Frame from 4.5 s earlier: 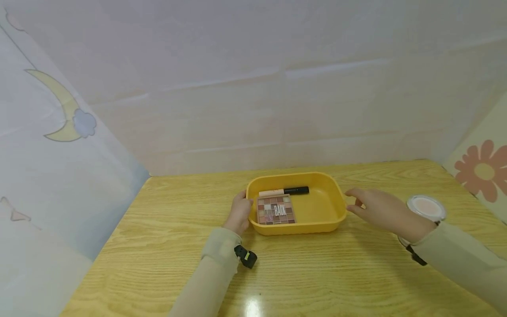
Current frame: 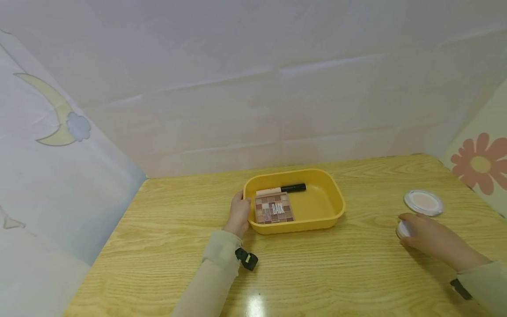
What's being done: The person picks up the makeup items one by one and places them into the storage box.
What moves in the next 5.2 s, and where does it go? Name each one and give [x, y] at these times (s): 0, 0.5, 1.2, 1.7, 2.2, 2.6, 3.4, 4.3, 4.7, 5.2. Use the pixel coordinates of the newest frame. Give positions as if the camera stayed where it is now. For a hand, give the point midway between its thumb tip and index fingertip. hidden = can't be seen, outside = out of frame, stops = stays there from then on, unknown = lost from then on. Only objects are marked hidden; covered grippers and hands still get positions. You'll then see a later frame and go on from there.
small round white compact: [410, 232] [408, 231] [403, 225] [396, 222] [390, 218] [384, 216] [373, 212] [356, 209] [347, 207] [336, 205]
right hand: [410, 230] [410, 229] [404, 224] [395, 222] [389, 218] [381, 216] [371, 213] [353, 209] [344, 208] [334, 205]

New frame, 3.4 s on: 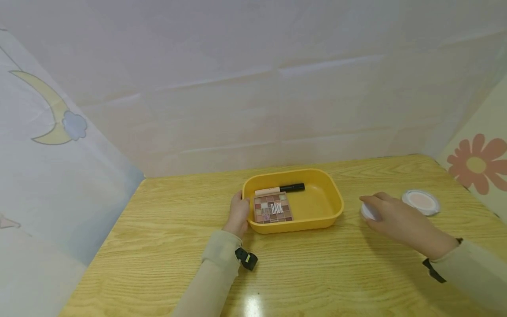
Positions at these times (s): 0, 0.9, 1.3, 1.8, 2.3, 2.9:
small round white compact: [372, 211] [354, 208] [346, 207] [335, 205] [325, 202] [318, 200]
right hand: [370, 213] [352, 209] [343, 207] [333, 204] [323, 202] [316, 201]

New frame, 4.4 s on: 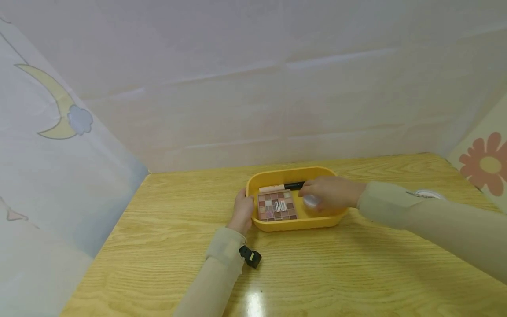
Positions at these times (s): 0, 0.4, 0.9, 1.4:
small round white compact: [313, 202] [310, 206] [307, 208] [307, 210]

